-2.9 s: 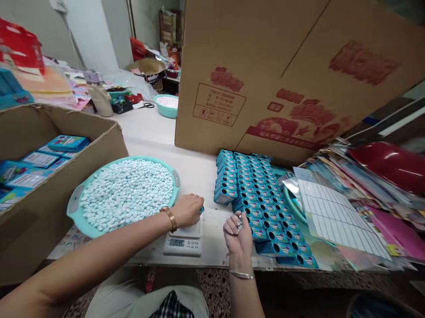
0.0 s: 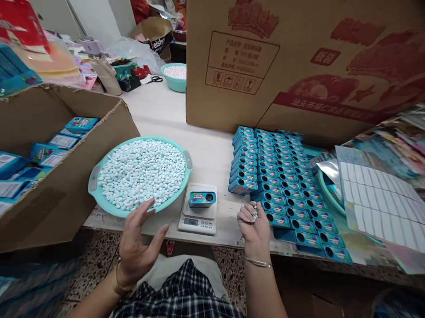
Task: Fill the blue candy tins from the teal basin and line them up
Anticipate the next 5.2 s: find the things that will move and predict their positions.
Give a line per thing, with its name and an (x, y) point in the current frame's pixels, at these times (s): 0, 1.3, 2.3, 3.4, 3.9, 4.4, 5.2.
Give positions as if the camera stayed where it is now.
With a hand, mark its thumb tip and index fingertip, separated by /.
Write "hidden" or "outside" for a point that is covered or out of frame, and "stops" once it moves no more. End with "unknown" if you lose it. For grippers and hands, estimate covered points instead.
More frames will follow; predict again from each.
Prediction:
blue candy tin: (202, 199) (204, 200) (200, 203) (222, 207) hidden hidden hidden
handful of pale candies: (255, 213) (230, 194) (249, 198) (282, 227) (295, 237) hidden hidden
left hand: (165, 227)/(153, 204) (206, 204)/(207, 193) (186, 174)/(187, 176) (225, 195)/(221, 186) unknown
right hand: (256, 201)/(256, 206) (238, 180)/(233, 186) (255, 185)/(258, 191) (290, 214)/(295, 221) (299, 223)/(307, 232) unknown

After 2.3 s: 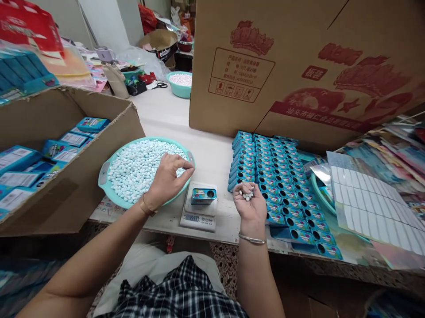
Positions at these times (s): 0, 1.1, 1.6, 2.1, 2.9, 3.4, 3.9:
blue candy tin: (204, 195) (223, 203) hidden hidden hidden hidden hidden
blue candy tin: hidden hidden hidden hidden (45, 176) outside outside
blue candy tin: hidden hidden hidden hidden (45, 183) (57, 180) (5, 120)
handful of pale candies: (248, 194) (277, 221) (289, 230) hidden hidden hidden hidden
left hand: (192, 168)/(193, 171) (226, 192)/(222, 185) unknown
right hand: (253, 183)/(255, 187) (285, 210)/(288, 216) (292, 218)/(299, 225) unknown

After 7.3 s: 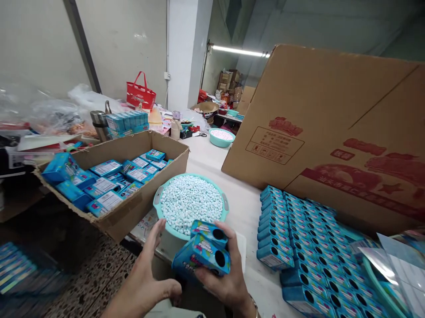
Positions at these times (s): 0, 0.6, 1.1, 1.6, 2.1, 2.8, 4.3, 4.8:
blue candy tin: (209, 233) (169, 191) (192, 186) (191, 179) (190, 176) stops
blue candy tin: (203, 257) (168, 200) (191, 194) (192, 188) (192, 184) stops
left hand: (179, 283)/(165, 224) (163, 206)/(165, 182) (189, 200)/(190, 181) (194, 192)/(191, 174) (191, 191)/(189, 174) stops
right hand: (194, 270)/(213, 225) (198, 179)/(196, 174) (196, 179)/(195, 181) (200, 168)/(200, 168) (199, 167)/(199, 168) (199, 163)/(198, 164) (196, 161)/(195, 164) (195, 165)/(195, 168)

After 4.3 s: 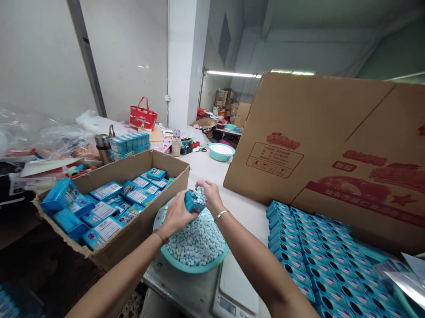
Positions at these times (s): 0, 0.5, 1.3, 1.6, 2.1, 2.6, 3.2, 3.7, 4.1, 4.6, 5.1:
blue candy tin: (192, 197) (194, 195) (192, 197) (194, 198) (198, 198) (196, 194) (171, 203) (172, 202) (188, 198) (183, 194) (252, 229)
blue candy tin: (193, 206) (195, 204) (193, 207) (194, 208) (195, 209) (194, 207) (170, 226) (176, 216) (193, 207) (183, 205) (231, 239)
left hand: (195, 210)/(191, 192) (194, 210)/(191, 192) (194, 213)/(191, 193) (195, 215)/(192, 194) (196, 216)/(194, 195) (200, 215)/(194, 194) (177, 235)/(172, 203) (181, 226)/(175, 202) (197, 215)/(192, 196) (190, 212)/(182, 192) (241, 260)/(226, 211)
right hand: (198, 181)/(197, 183) (197, 185)/(197, 188) (193, 185)/(192, 190) (194, 185)/(194, 191) (201, 185)/(198, 192) (201, 183)/(200, 190) (192, 227)/(191, 212) (201, 198)/(200, 203) (209, 177)/(209, 183) (199, 191)/(200, 195) (263, 199)/(252, 201)

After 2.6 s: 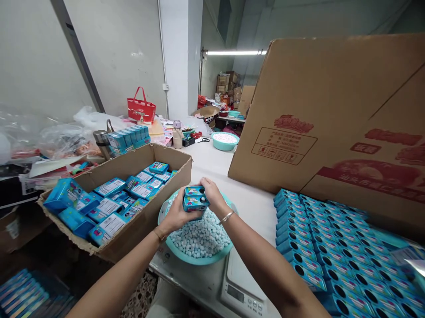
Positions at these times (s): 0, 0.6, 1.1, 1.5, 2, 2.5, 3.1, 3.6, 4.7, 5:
blue candy tin: (195, 191) (164, 204) (167, 201) (186, 194) (181, 191) (259, 234) (287, 269) (275, 269) stops
blue candy tin: (195, 202) (168, 222) (174, 212) (193, 202) (183, 201) (239, 240) (259, 276) (204, 295) (217, 271) (217, 271)
handful of pale candies: hidden hidden hidden hidden hidden hidden hidden hidden (228, 205) (287, 246)
left hand: (202, 211)/(195, 189) (178, 232)/(172, 199) (182, 223)/(175, 198) (199, 210)/(193, 190) (192, 208)/(182, 187) (247, 259)/(230, 206) (261, 288)/(252, 245) (203, 301)/(205, 277) (191, 304)/(184, 279) (259, 287)/(257, 254)
right hand: (202, 176)/(201, 184) (195, 222)/(194, 207) (203, 191)/(202, 197) (210, 169)/(210, 176) (201, 185)/(202, 189) (270, 192)/(258, 193) (297, 225)/(291, 226) (208, 227)/(209, 207) (232, 195)/(228, 194) (289, 227)/(287, 233)

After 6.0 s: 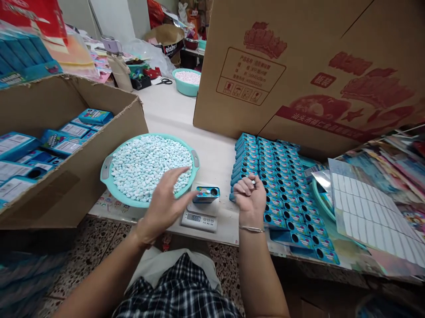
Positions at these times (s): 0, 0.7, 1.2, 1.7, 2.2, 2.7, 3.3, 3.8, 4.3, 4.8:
blue candy tin: (207, 194) (207, 194) (206, 193) (228, 198) (230, 196) (214, 196) (208, 195) stops
handful of pale candies: (253, 183) (243, 191) (236, 198) (235, 200) (233, 200) (249, 208) (248, 211) (251, 211) (254, 210) (257, 210)
left hand: (196, 190)/(192, 170) (184, 201)/(187, 190) (201, 200)/(204, 183) (216, 199)/(227, 195) (219, 198)/(230, 195) (210, 199)/(212, 180) (172, 191)/(170, 173) (200, 203)/(201, 184) (196, 198)/(195, 182) (194, 195)/(195, 180)
right hand: (255, 175)/(253, 180) (226, 185)/(223, 190) (243, 184)/(237, 188) (238, 193)/(237, 194) (236, 192)/(238, 192) (251, 198)/(251, 202) (249, 199)/(246, 200) (224, 185)/(221, 187) (232, 185)/(232, 188) (258, 198)/(255, 201)

